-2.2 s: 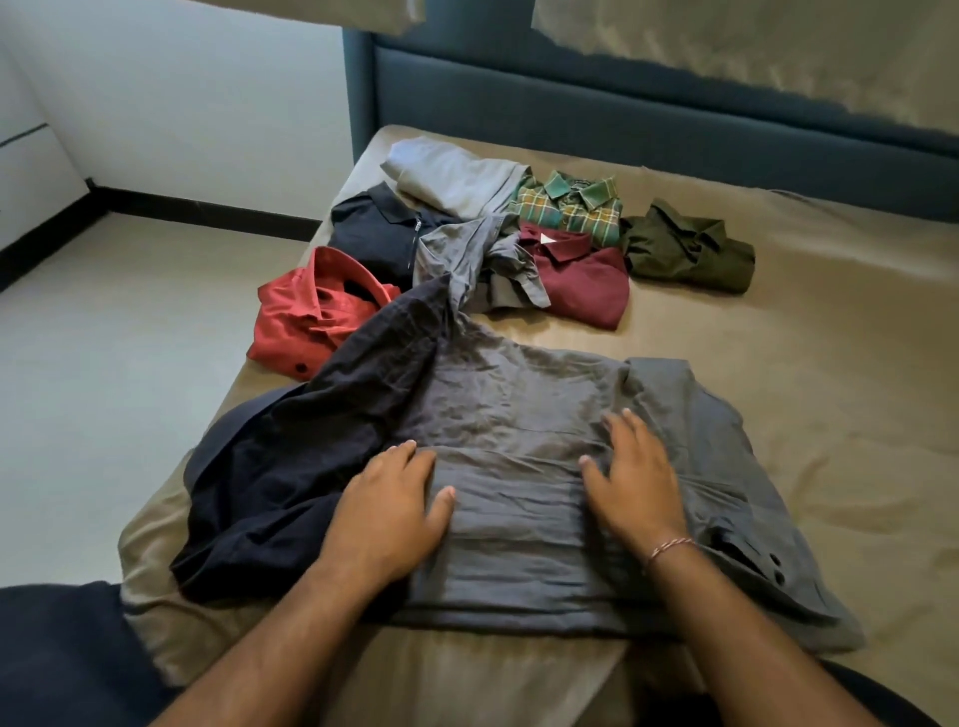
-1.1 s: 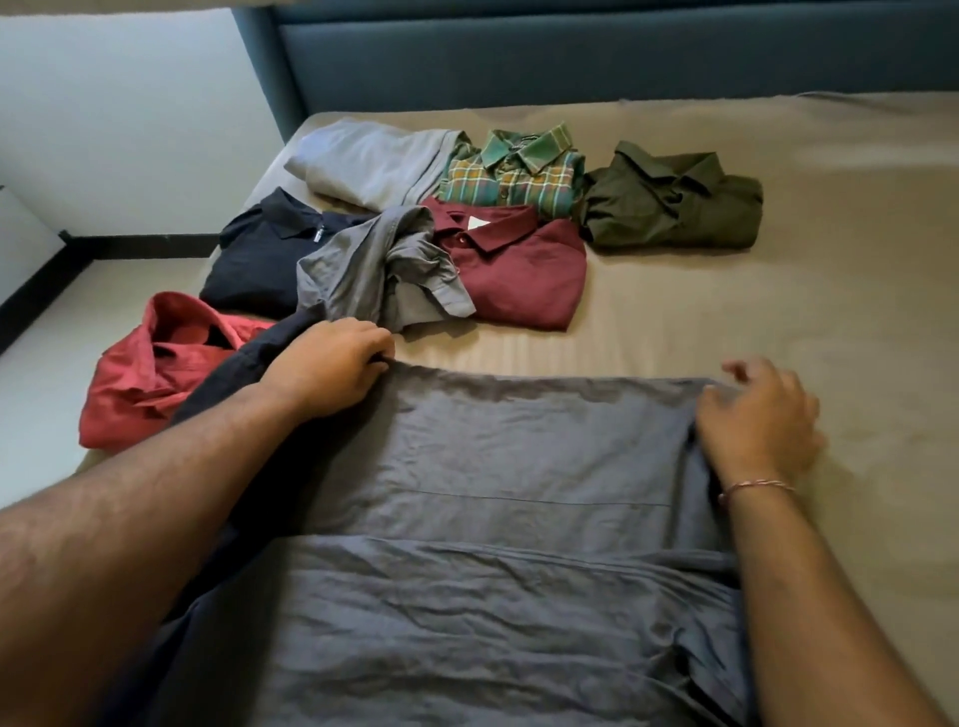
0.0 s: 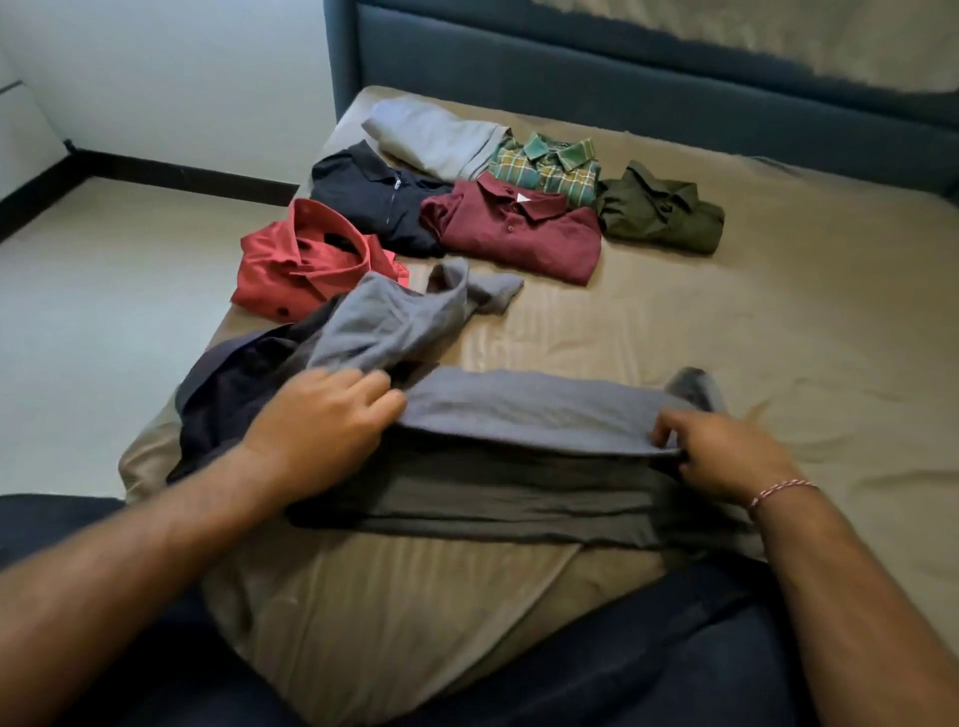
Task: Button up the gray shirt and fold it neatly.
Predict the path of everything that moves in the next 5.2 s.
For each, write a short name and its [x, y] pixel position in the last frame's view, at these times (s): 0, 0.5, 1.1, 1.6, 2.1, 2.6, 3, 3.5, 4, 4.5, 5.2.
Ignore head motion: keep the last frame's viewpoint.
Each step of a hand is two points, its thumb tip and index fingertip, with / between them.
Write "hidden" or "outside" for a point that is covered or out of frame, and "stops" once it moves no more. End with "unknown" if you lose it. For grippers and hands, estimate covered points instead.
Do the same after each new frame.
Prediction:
gray and navy ombre shirt: [442, 435] [418, 437] [433, 439] [435, 441] [456, 445] [414, 426] [404, 427] [418, 437] [417, 434] [423, 436] [425, 444]
left hand: [373, 419]/[374, 416] [530, 452]/[534, 415] [557, 469]/[557, 409] [659, 485]/[639, 421] [472, 445]/[443, 382] [443, 432]/[407, 373] [435, 439]/[419, 425] [436, 439]/[421, 390] [441, 448]/[429, 399] [443, 460]/[432, 410] [390, 398]/[390, 356]
right hand: [684, 464]/[659, 445] [561, 426]/[554, 390] [671, 440]/[674, 427] [715, 395]/[718, 378] [506, 391]/[520, 355] [487, 333]/[476, 328] [601, 317]/[593, 292] [697, 427]/[670, 409] [640, 433]/[612, 374] [698, 390]/[693, 378] [587, 436]/[587, 410]

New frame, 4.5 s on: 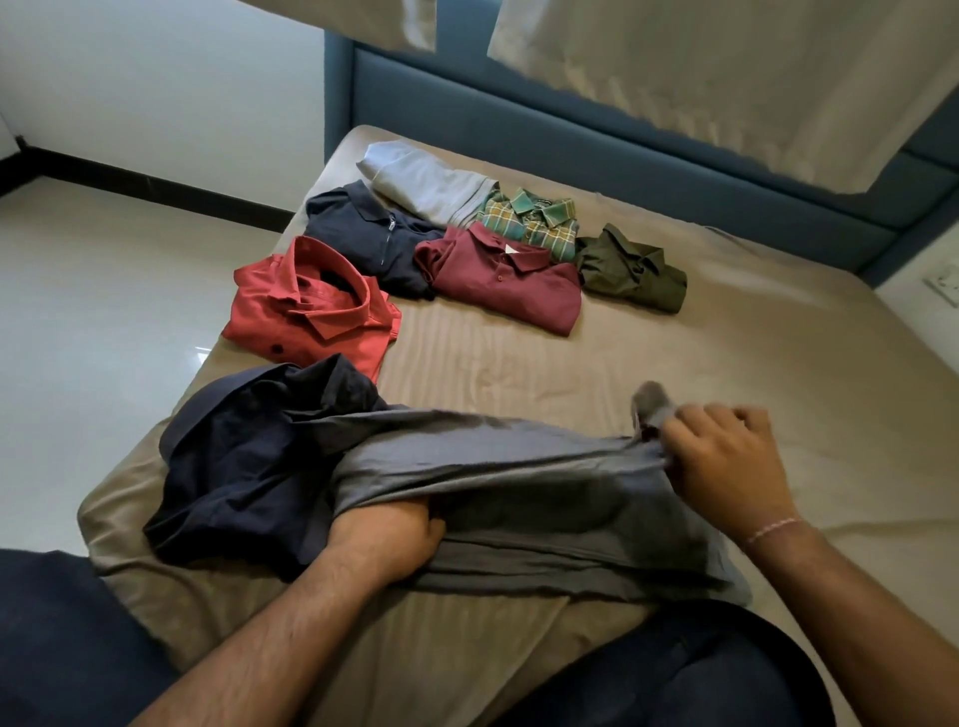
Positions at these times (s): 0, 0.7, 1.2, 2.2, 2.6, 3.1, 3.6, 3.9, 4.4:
gray and navy ombre shirt: [427, 487] [427, 495] [433, 500] [414, 490] [409, 487] [407, 487] [400, 481] [389, 482] [379, 484]
left hand: [439, 510]/[426, 456] [393, 447]/[393, 403] [354, 381]/[329, 391] [419, 496]/[412, 441] [613, 512]/[603, 448] [647, 552]/[632, 482] [524, 437]/[544, 435] [528, 480]/[518, 446] [545, 482]/[533, 424]
right hand: [684, 450]/[680, 439] [577, 487]/[576, 461] [667, 507]/[659, 509] [678, 485]/[691, 499] [729, 511]/[731, 540] [682, 514]/[674, 498] [565, 444]/[565, 435] [653, 445]/[646, 432] [531, 467]/[537, 433]

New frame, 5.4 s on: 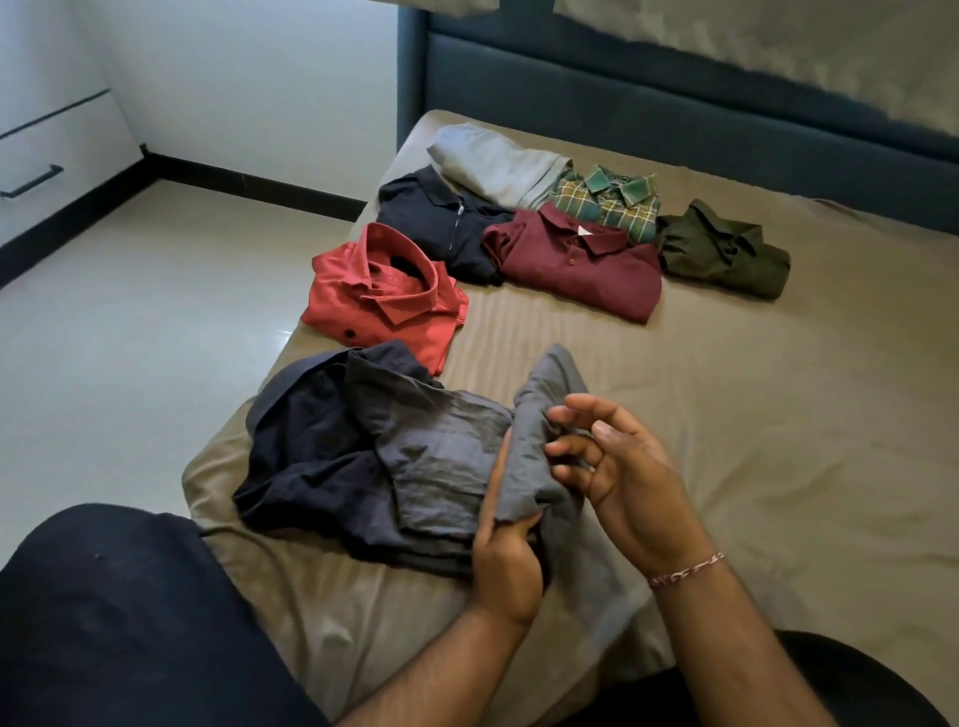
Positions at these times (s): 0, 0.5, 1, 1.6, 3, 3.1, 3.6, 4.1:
gray and navy ombre shirt: [412, 457] [402, 464] [431, 466] [530, 468] [458, 437] [459, 434] [491, 426] [567, 351]
left hand: [536, 491]/[516, 447] [481, 453]/[474, 379] [383, 382]/[347, 337] [369, 463]/[349, 467] [365, 379]/[407, 396] [391, 383]/[414, 393] [408, 401]/[425, 389] [502, 301]/[501, 260]
right hand: [589, 426]/[571, 406] [570, 437]/[571, 432] [531, 470]/[532, 463] [613, 385]/[626, 363] [473, 526]/[434, 485] [493, 493]/[479, 453] [523, 421]/[524, 413] [643, 360]/[683, 340]

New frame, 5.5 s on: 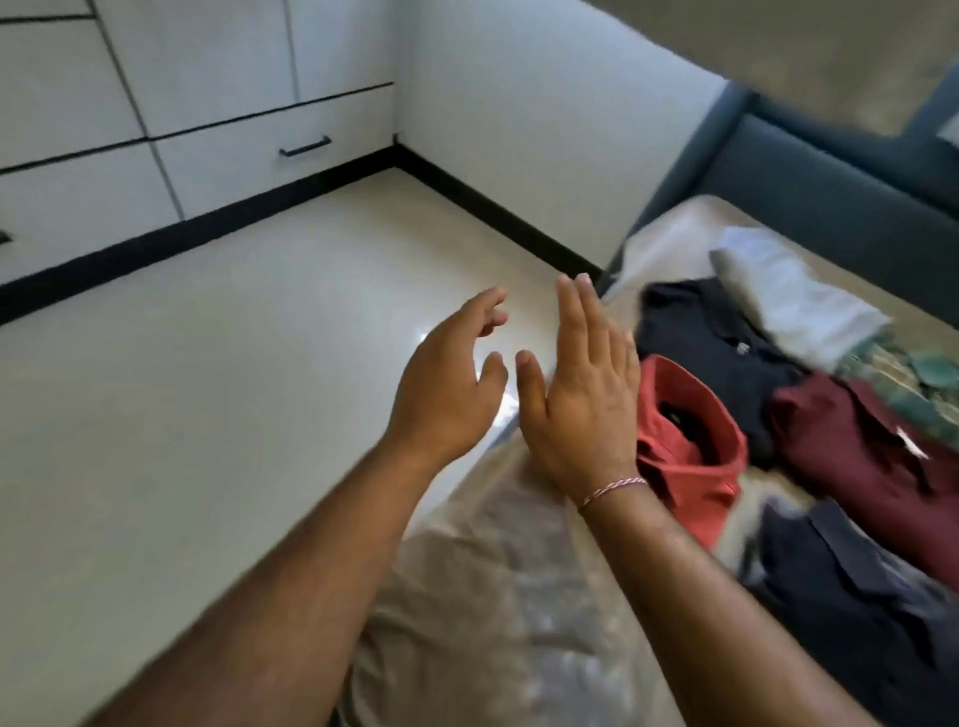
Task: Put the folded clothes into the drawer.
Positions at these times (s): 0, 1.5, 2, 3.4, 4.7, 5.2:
left hand: [499, 351]/[503, 289] outside outside outside outside [640, 123]/[652, 131]
right hand: [530, 353]/[570, 285] outside outside outside outside [696, 194]/[705, 199]

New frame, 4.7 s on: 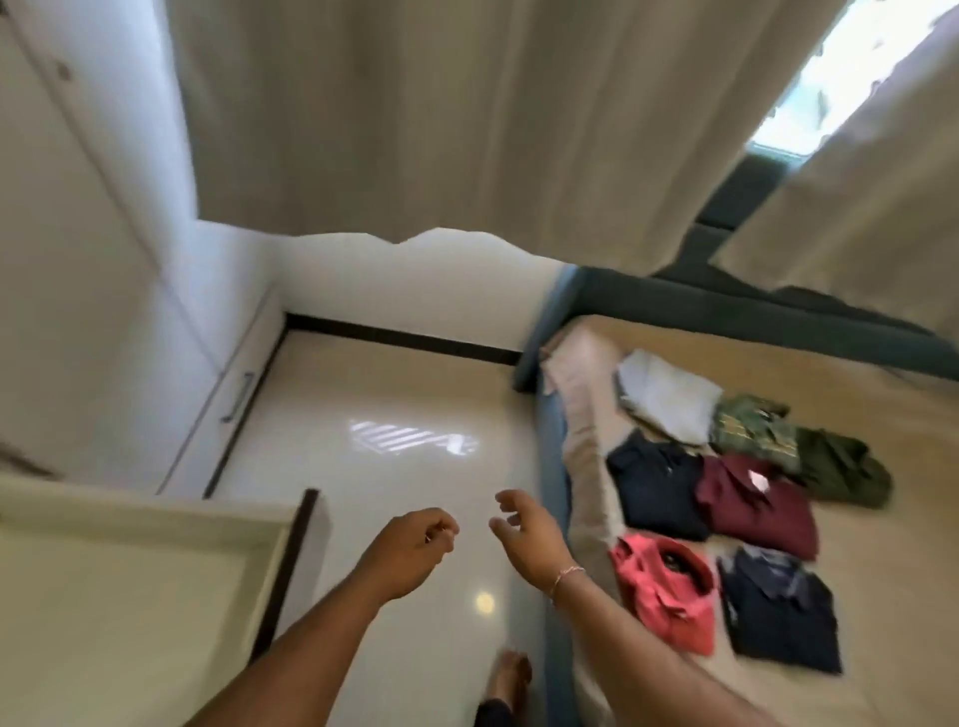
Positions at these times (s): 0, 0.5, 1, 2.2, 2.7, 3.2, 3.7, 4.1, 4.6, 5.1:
gray and navy ombre shirt: [779, 610] [779, 610] [779, 610] [779, 610] [797, 558] [570, 471] [84, 569] outside outside outside
bright red shirt: [667, 589] [667, 589] [669, 582] [778, 604] [761, 616] [565, 542] [203, 613] outside outside outside
left hand: [446, 537]/[457, 539] [637, 516]/[646, 522] [672, 561]/[664, 558] [788, 603]/[782, 592] [754, 596]/[756, 589] [551, 545]/[544, 534] [111, 702]/[99, 697] outside outside outside
right hand: [490, 522]/[494, 501] [674, 539]/[676, 531] [732, 596]/[729, 591] [828, 615]/[819, 612] [797, 628]/[796, 622] [599, 555]/[601, 546] [214, 643]/[223, 608] outside outside outside

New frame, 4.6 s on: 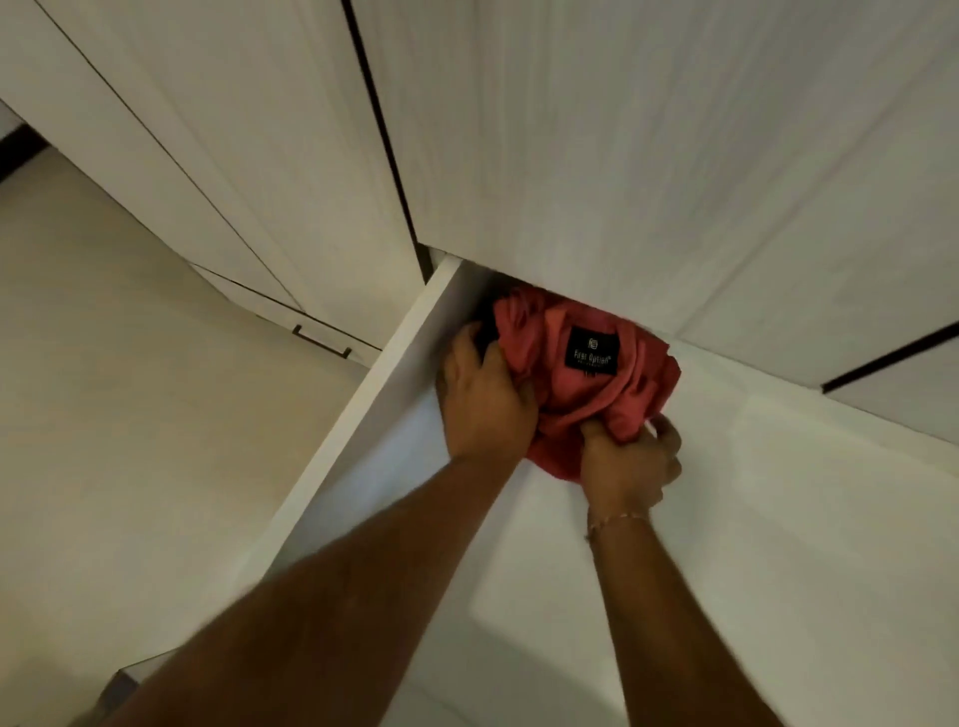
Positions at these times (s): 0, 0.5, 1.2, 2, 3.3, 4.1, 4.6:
gray and navy ombre shirt: [487, 322] [531, 375] [531, 375] hidden hidden hidden hidden
bright red shirt: [581, 378] [747, 445] [726, 438] hidden hidden hidden hidden
left hand: [527, 370]/[507, 345] [689, 400]/[664, 394] [601, 430]/[576, 363] unknown
right hand: [588, 415]/[607, 418] [791, 457]/[806, 481] [683, 478]/[742, 429] unknown

